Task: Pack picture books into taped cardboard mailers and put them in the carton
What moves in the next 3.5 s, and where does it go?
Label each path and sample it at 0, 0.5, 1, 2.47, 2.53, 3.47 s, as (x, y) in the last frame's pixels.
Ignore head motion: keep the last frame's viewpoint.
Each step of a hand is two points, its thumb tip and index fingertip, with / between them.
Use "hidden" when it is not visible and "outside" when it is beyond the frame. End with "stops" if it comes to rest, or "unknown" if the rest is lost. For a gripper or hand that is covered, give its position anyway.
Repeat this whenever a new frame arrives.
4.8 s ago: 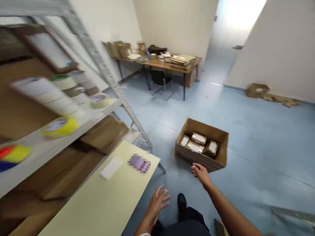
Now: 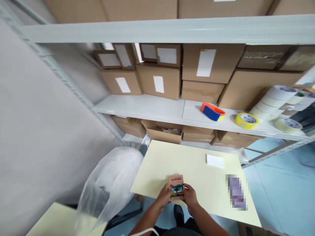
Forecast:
small pink picture book with tree cover: (176, 187) (177, 176) (177, 175) (167, 171) (166, 172) (177, 175)
left hand: (174, 189)/(173, 181) (174, 179)/(175, 172) (170, 177)/(171, 170) (163, 167)/(164, 169) (163, 168)/(163, 170) (171, 173)/(171, 171)
right hand: (178, 186)/(180, 183) (183, 177)/(184, 177) (186, 170)/(185, 175) (181, 169)/(177, 173) (182, 170)/(178, 174) unknown

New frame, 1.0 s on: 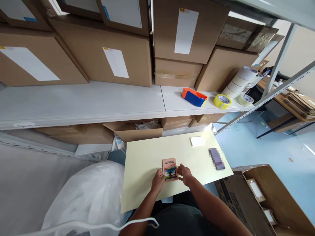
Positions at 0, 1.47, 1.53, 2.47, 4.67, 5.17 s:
small pink picture book with tree cover: (170, 170) (158, 172) (158, 172) (170, 169) (133, 155) (133, 151)
left hand: (164, 176)/(162, 168) (154, 171)/(154, 171) (154, 172)/(154, 172) (164, 172)/(162, 169) unknown
right hand: (179, 162)/(178, 167) (176, 165)/(172, 170) (177, 165)/(173, 170) unknown

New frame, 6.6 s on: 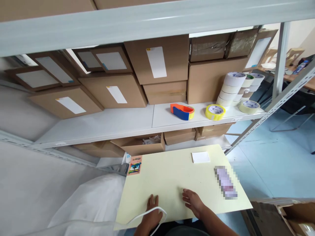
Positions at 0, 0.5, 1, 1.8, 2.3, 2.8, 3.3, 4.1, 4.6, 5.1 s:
orange and blue tape dispenser: (182, 111) (182, 111) (181, 113) (204, 181) stops
white foam wrapping sheet: hidden hidden hidden hidden hidden hidden outside (142, 192) (163, 196) (165, 200)
left hand: (160, 215)/(156, 197) (159, 215)/(157, 196) (159, 213)/(157, 197) (144, 210)/(146, 201) unknown
right hand: (183, 190)/(182, 191) (191, 160)/(190, 160) (189, 131)/(192, 123) (205, 190)/(204, 184) (169, 198)/(175, 194) (141, 218)/(149, 214) (102, 220)/(105, 218) (160, 175)/(165, 186) (186, 183)/(189, 189) (187, 178)/(189, 185)

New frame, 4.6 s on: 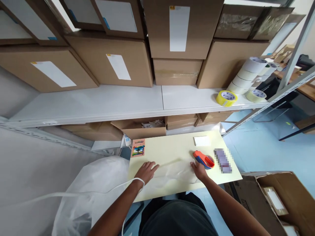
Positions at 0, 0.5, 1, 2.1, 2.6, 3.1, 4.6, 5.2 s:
small pink picture book with tree cover: (138, 147) (138, 147) (138, 147) (138, 147) (138, 147) (139, 148) (173, 171) (173, 170)
white foam wrapping sheet: (171, 173) (172, 176) (170, 177) (163, 173) (163, 174) (163, 174) (168, 170) (167, 170)
left hand: (151, 173)/(158, 165) (161, 196)/(166, 185) (148, 200)/(156, 188) (153, 190)/(152, 171) (150, 189)/(150, 170) (139, 151)/(132, 151) (171, 176)/(169, 174) unknown
right hand: (192, 161)/(194, 166) (192, 158)/(193, 163) (191, 158)/(193, 163) (176, 184)/(174, 168) (172, 186)/(169, 168) (174, 186)/(169, 167) (189, 167)/(193, 170) (173, 178)/(168, 176)

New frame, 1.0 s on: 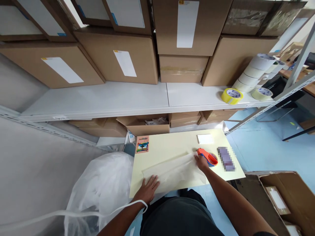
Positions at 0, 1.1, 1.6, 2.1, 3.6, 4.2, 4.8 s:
small pink picture book with tree cover: (143, 144) (143, 144) (143, 144) (143, 144) (176, 167) (176, 166) (176, 169)
white foam wrapping sheet: (173, 173) (166, 169) (166, 170) (166, 170) (172, 166) (170, 166) (170, 167)
left hand: (152, 194)/(160, 183) (156, 185)/(155, 167) (154, 184)/(154, 166) (142, 148)/(136, 147) (174, 172)/(172, 170) unknown
right hand: (194, 155)/(197, 160) (179, 179)/(177, 164) (176, 182)/(173, 164) (177, 182)/(173, 164) (192, 164)/(196, 167) (176, 174)/(172, 172) (184, 166)/(184, 167)

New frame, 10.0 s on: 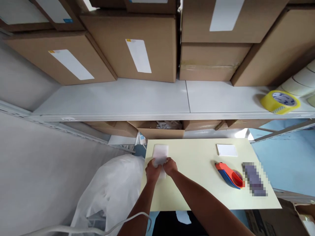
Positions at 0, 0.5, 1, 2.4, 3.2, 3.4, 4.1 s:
white foam wrapping sheet: (160, 158) (145, 153) (143, 165) hidden hidden hidden hidden
left hand: (158, 165)/(155, 159) (150, 161)/(149, 155) (149, 174)/(144, 164) unknown

